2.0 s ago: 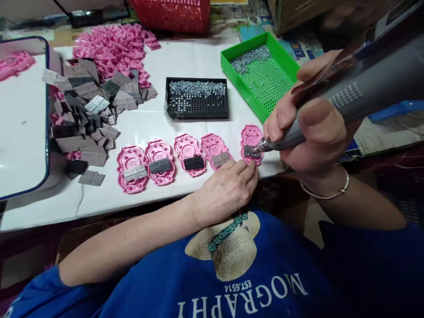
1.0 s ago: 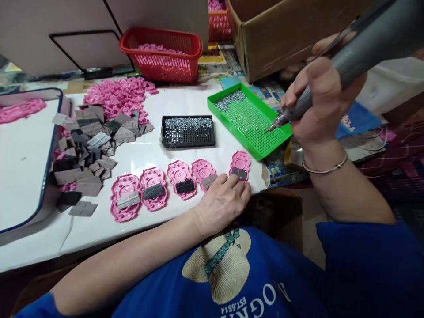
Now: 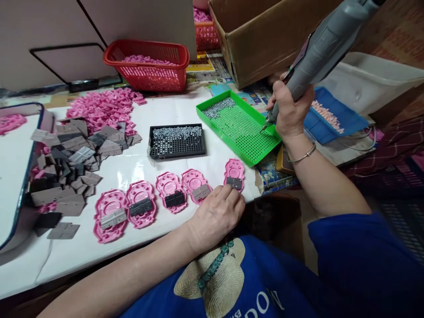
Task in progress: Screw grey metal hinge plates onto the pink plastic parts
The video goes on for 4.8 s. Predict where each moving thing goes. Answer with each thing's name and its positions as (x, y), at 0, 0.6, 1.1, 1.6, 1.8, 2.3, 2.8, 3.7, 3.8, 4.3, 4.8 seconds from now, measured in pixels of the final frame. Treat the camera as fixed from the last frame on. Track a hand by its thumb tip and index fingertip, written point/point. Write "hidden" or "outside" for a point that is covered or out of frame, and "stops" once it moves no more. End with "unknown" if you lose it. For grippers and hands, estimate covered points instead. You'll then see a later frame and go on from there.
grey electric screwdriver: (321, 53) (286, 115) (260, 142) (261, 139) (264, 132) (273, 138) (281, 137) (274, 141) (274, 141) (337, 55) (323, 51)
pink plastic part with dark grey plate: (235, 176) (233, 175) (233, 172) (232, 174) (234, 173) (237, 184) stops
pink plastic part with brownish grey plate: (197, 186) (197, 186) (197, 186) (197, 186) (197, 186) (193, 179) (209, 180) (211, 179) (211, 179) (217, 178) (216, 177)
left hand: (236, 205)/(238, 201) (241, 214)/(247, 193) (242, 210)/(247, 191) (242, 211)/(246, 189) (242, 210)/(246, 190) (210, 202)/(213, 189) (210, 197)/(213, 190) (210, 194)/(215, 186) (210, 194)/(215, 186) (215, 193)/(223, 186) (217, 195)/(223, 185)
right hand: (273, 84)/(284, 81) (272, 93)/(274, 82) (230, 151)/(235, 135) (216, 163)/(224, 152) (223, 154)/(226, 137) (259, 137)/(258, 112) (269, 134)/(268, 110) (264, 138)/(268, 117) (264, 139)/(270, 115) (291, 79)/(301, 75) (281, 77)/(289, 75)

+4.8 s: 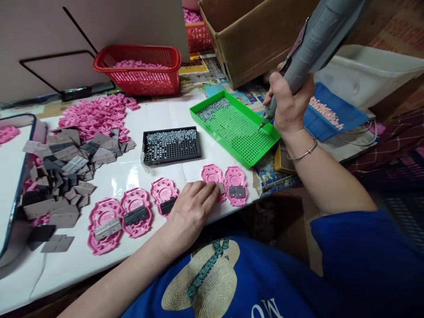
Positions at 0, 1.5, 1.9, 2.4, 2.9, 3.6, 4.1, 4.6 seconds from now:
grey electric screwdriver: (317, 44) (239, 156) (232, 156) (239, 154) (321, 57) (318, 41) (317, 42) (315, 45)
pink plastic part with brownish grey plate: (213, 180) (202, 185) (203, 186) (204, 187) (208, 185) stops
right hand: (273, 74)/(283, 72) (230, 139)/(233, 140) (211, 160)/(216, 138) (205, 172)/(221, 151) (272, 70)/(283, 60) (268, 79)/(280, 74) stops

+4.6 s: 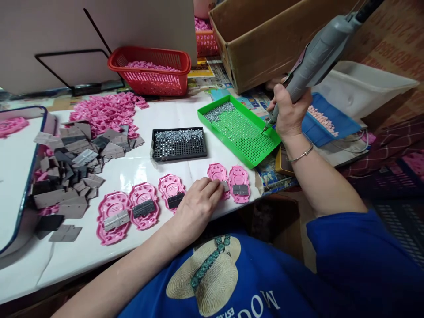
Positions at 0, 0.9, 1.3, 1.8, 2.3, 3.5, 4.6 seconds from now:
grey electric screwdriver: (315, 62) (259, 161) (254, 165) (252, 164) (255, 163) (314, 60) (253, 158)
left hand: (214, 194)/(225, 188) (215, 192)/(226, 179) (215, 193)/(227, 174) (213, 194)/(229, 169) (212, 192)/(226, 173) (214, 197)/(225, 188) (220, 220)/(226, 205)
right hand: (273, 88)/(284, 85) (237, 168)/(241, 144) (233, 168)/(233, 148) (228, 170)/(231, 148) (220, 179)/(228, 155) (273, 85)/(287, 83) (227, 164)/(232, 140)

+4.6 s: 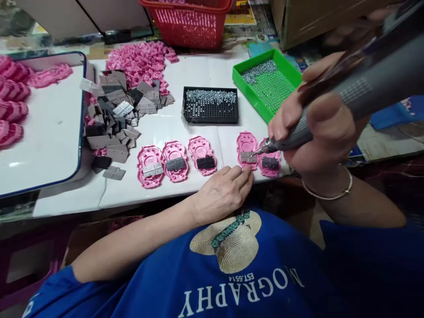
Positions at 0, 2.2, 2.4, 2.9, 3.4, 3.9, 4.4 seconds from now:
grey electric screwdriver: (351, 93) (340, 93) (409, 27) outside outside outside (375, 36)
pink plastic part with dark grey plate: (269, 159) (279, 168) (287, 187) hidden hidden hidden hidden
pink plastic part with brownish grey plate: (248, 151) (251, 153) (252, 152) (256, 147) (258, 145) (257, 145) (252, 149)
left hand: (246, 186)/(252, 174) (254, 178)/(251, 176) (252, 177)/(252, 175) (250, 172)/(256, 173) (253, 172)/(259, 172) (254, 172)/(258, 173) (256, 176)/(255, 173)
right hand: (306, 100)/(311, 74) (263, 126)/(260, 111) (304, 87)/(297, 67) outside (354, 19)/(358, 14) (344, 25)/(350, 25) outside

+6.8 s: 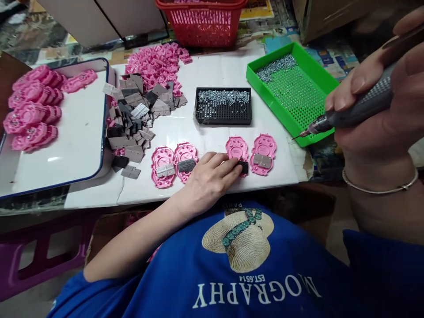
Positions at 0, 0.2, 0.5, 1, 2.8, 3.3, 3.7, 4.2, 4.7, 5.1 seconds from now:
grey electric screwdriver: hidden hidden hidden outside outside outside (355, 51) (287, 117) (279, 120) (310, 94)

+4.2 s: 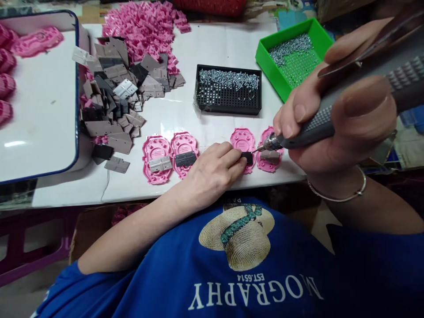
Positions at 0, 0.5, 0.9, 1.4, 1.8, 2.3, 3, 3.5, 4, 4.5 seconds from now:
grey electric screwdriver: (351, 104) hidden hidden hidden hidden outside hidden hidden hidden hidden
pink plastic part with black plate: (243, 150) (243, 150) (243, 150) (251, 148) (251, 148) (252, 148) (250, 150) (249, 150) (250, 151) (254, 150)
left hand: (245, 166)/(243, 163) (246, 168)/(243, 166) (245, 169)/(243, 167) (244, 165)/(255, 159) (242, 165)/(253, 158) (245, 165)/(252, 162) (244, 163)/(243, 166) (243, 163)/(244, 164) (244, 162)/(242, 166) (240, 163)/(251, 162)

